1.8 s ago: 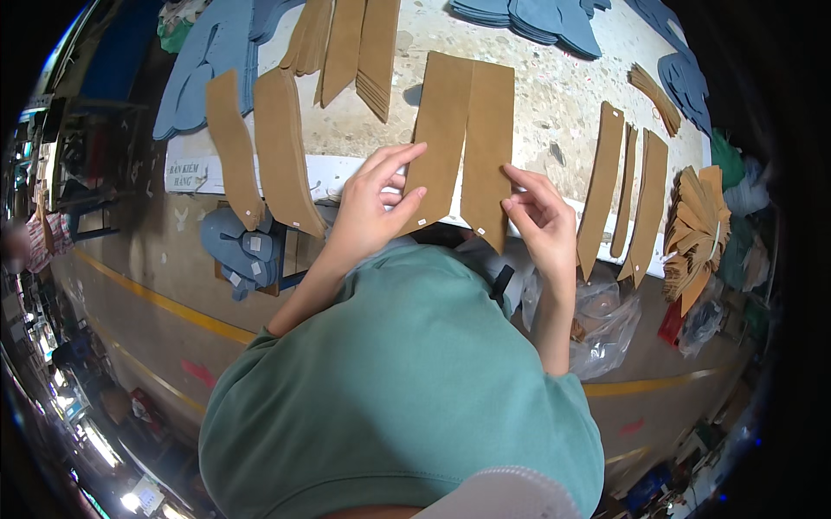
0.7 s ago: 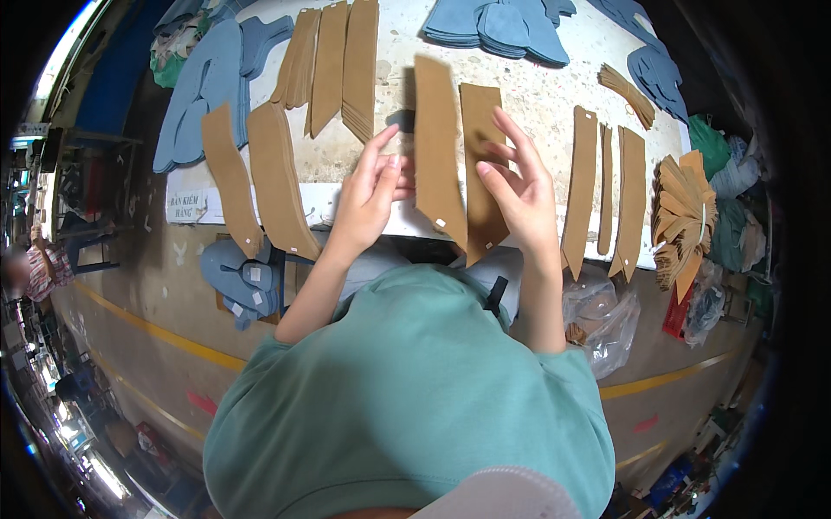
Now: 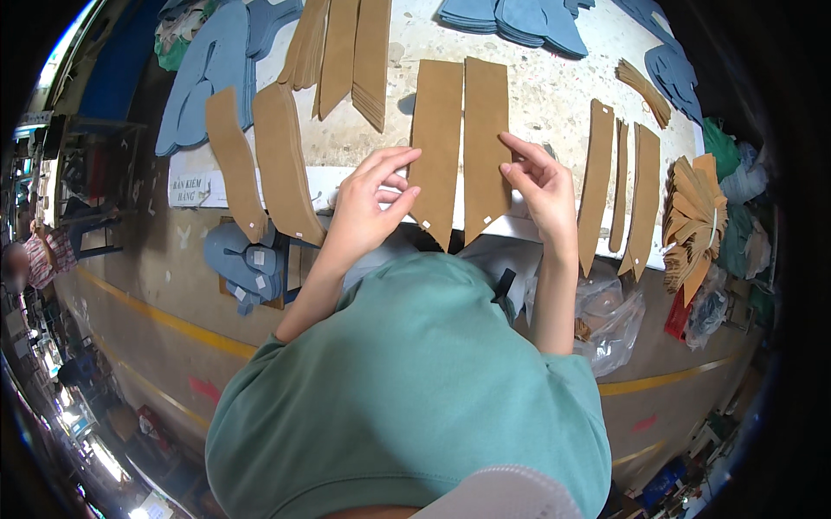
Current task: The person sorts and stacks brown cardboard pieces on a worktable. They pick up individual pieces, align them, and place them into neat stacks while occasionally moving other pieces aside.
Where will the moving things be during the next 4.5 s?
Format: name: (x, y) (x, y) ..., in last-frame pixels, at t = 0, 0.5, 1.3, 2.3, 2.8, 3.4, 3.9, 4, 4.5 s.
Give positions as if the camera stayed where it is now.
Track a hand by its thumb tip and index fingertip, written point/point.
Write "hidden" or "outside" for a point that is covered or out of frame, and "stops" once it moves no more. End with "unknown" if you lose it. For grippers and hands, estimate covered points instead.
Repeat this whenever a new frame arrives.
medium brown pointed strip: (371, 54) (371, 54) (371, 54) (374, 31) (418, 93) (522, 156) (531, 162) (530, 163) (554, 174)
medium brown pointed strip: (339, 52) (339, 52) (339, 52) (339, 52) (339, 52) (342, 44) (348, 39) (368, 10) (526, 153)
left hand: (413, 192)/(420, 153) (421, 192)/(426, 158) (379, 181)/(385, 154) (392, 94)/(382, 90) (339, 61)/(317, 61) (337, 65)/(322, 54) (339, 8)/outside outside (497, 197)/(507, 167)
right hand: (502, 168)/(502, 137) (516, 176)/(521, 145) (471, 221)/(463, 204) (503, 148)/(496, 132) (439, 127)/(432, 86) (527, 169)/(527, 134) (537, 174)/(541, 144) (535, 170)/(539, 139) (549, 182)/(553, 151)

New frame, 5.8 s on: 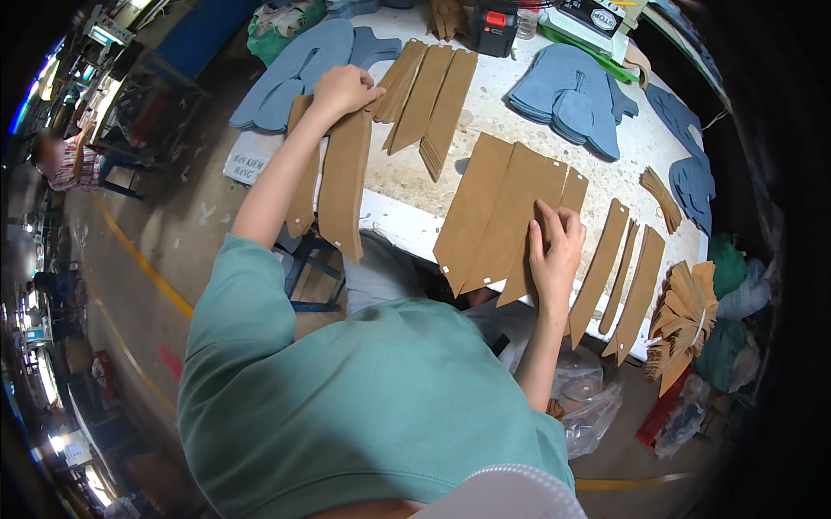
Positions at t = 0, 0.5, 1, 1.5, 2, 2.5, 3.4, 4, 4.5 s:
thin brown strip: (393, 86) (390, 99) (448, 230) (485, 223) (485, 223) (485, 223) (485, 223) (490, 221) (551, 233)
thin brown strip: hidden hidden hidden (397, 82) (410, 76) (465, 248) (484, 247) (497, 230) (560, 244)
left hand: (379, 92)/(367, 87) (396, 104)/(393, 103) (413, 209)/(407, 208) (387, 104)/(376, 101) (410, 95)/(413, 88) (413, 235)/(432, 235) (418, 231)/(418, 218) (446, 191)/(450, 181) (600, 239)/(601, 232)
right hand: (536, 224)/(542, 205) (525, 226)/(531, 201) (506, 243)/(494, 236) (557, 234)/(559, 221) (554, 226)/(551, 213) (487, 260)/(476, 258) (539, 277)/(545, 272) (551, 246)/(558, 243) (618, 238)/(625, 226)

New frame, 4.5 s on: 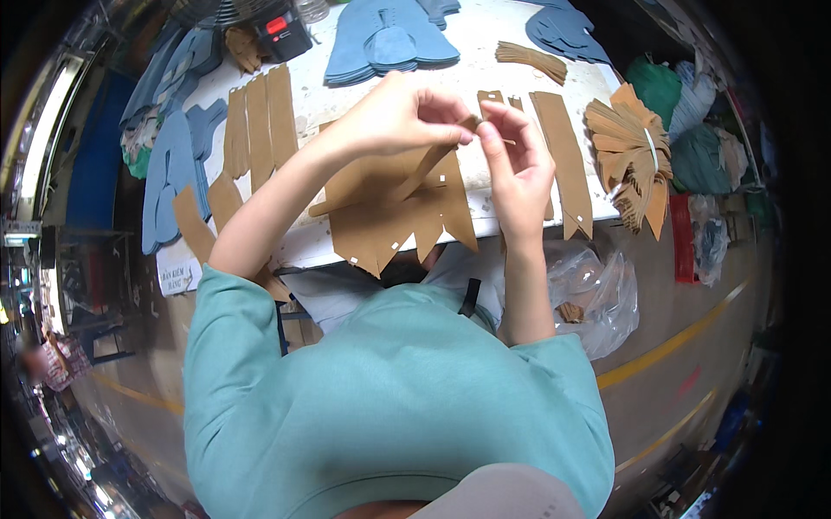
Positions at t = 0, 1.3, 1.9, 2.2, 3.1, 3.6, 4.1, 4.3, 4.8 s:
medium brown pointed strip: (454, 195) (454, 195) (454, 195) (454, 195) (454, 195) (444, 167) (415, 174) (417, 177) (485, 159)
medium brown pointed strip: (426, 214) (426, 214) (426, 214) (426, 214) (426, 214) (426, 214) (426, 214) (415, 182) (484, 161)
thin brown strip: (426, 166) (479, 125) (561, 90) (544, 133) (529, 147) (532, 156) stops
thin brown strip: (423, 173) (476, 128) (562, 92) (545, 135) (529, 149) (532, 158) stops
left hand: (465, 139)/(466, 132) (471, 76)/(479, 66) (546, 52)/(542, 52) (523, 77)/(521, 76) (452, 61)/(448, 57) (435, 99)/(429, 92) (400, 101)/(401, 90) (402, 104)/(401, 91) (463, 82)/(459, 74)
right hand: (477, 125)/(480, 109) (496, 91)/(514, 65) (571, 114)/(565, 90) (569, 181)/(566, 166) (529, 191)/(544, 166) (482, 221)/(493, 187) (444, 236)/(450, 206) (437, 244)/(439, 210) (499, 231)/(492, 221)

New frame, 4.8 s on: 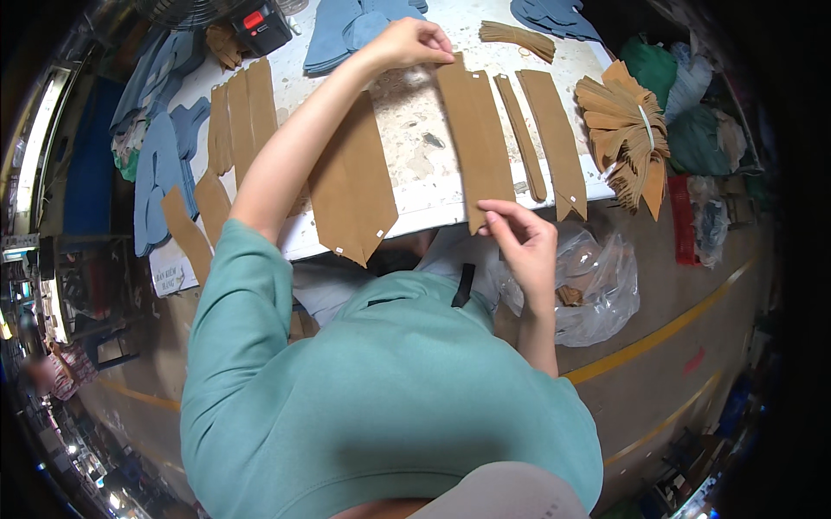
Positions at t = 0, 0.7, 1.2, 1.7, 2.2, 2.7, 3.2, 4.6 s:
wide brown pointed piece: (332, 195) (332, 195) (332, 195) (332, 195) (320, 191) (418, 140) (555, 140) hidden
wide brown pointed piece: (367, 175) (367, 175) (361, 172) (322, 186) (326, 185) (420, 138) (555, 137) (549, 137)
medium brown pointed strip: (469, 140) (491, 145) stops
medium brown pointed strip: (467, 143) (489, 151) hidden hidden hidden hidden hidden hidden
left hand: (447, 64)/(443, 56) (404, 68)/(394, 63) (355, 104)/(351, 93) (316, 110)/(318, 99) (318, 119)/(314, 105) (373, 72)/(381, 71) (521, 74)/(536, 71) (268, 164)/(265, 146)
right hand: (488, 215)/(481, 204) (458, 257)/(445, 244) (403, 257)/(387, 241) (354, 281)/(337, 259) (377, 269)/(362, 235) (473, 207)/(471, 197) (571, 202)/(576, 195) unknown

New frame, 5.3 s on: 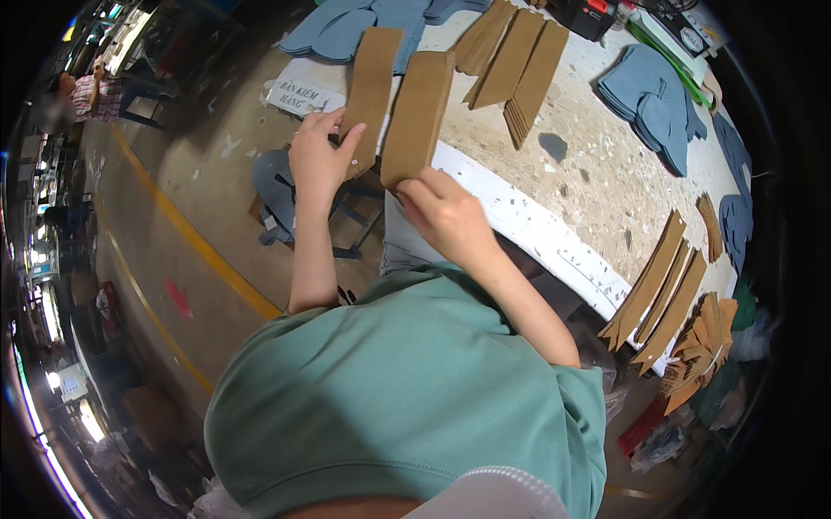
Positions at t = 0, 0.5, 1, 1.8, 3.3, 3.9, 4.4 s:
wide brown pointed piece: (371, 97) (370, 97) (364, 99) (549, 165) (556, 170) stops
wide brown pointed piece: (415, 119) (417, 116) (551, 138) (601, 187) (614, 198) stops
medium brown pointed strip: (508, 58) (508, 58) (508, 58) (508, 58) (512, 59) (497, 102) (494, 105)
medium brown pointed strip: (536, 80) (536, 80) (536, 80) (536, 80) (536, 73) (546, 63) (595, 211)
left hand: (362, 128)/(343, 113) (363, 128)/(344, 115) (345, 82)/(352, 68) (510, 195)/(527, 161) (495, 62)/(493, 58) (485, 147)/(471, 100) (492, 149)/(486, 98)
right hand: (410, 201)/(406, 186) (404, 204)/(398, 187) (620, 156)/(624, 136) (566, 262)/(561, 246) (530, 103)/(541, 90) (538, 105)/(547, 86) (598, 278)/(612, 249)

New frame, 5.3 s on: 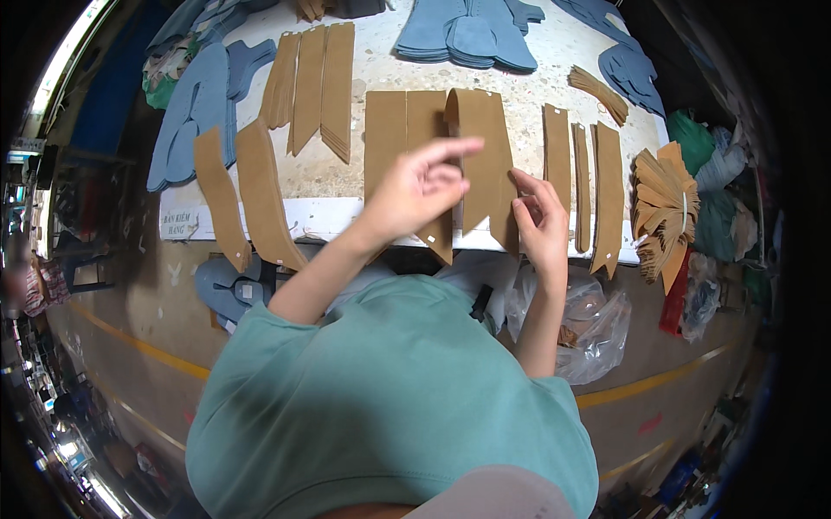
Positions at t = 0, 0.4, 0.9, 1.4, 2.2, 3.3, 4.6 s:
medium brown pointed strip: (461, 136) (464, 176) (466, 174) (458, 137) stops
medium brown pointed strip: (495, 162) (497, 164) (495, 167) (487, 129) stops
thin brown strip: hidden hidden hidden (281, 80) (287, 76) (474, 203) (448, 179)
thin brown strip: hidden hidden hidden hidden hidden (278, 81) (425, 190)
left hand: (461, 186)/(474, 144) (452, 219)/(458, 194) (439, 202)/(447, 177) (271, 95)/(261, 93) (280, 89)/(266, 85) (283, 118)/(272, 112) (392, 203)/(391, 189)
right hand: (518, 202)/(515, 170) (512, 190)/(509, 159) (510, 197)/(510, 167) (455, 167)/(459, 142) (450, 167)/(451, 145) (477, 174)/(469, 178) (467, 183)/(466, 162)

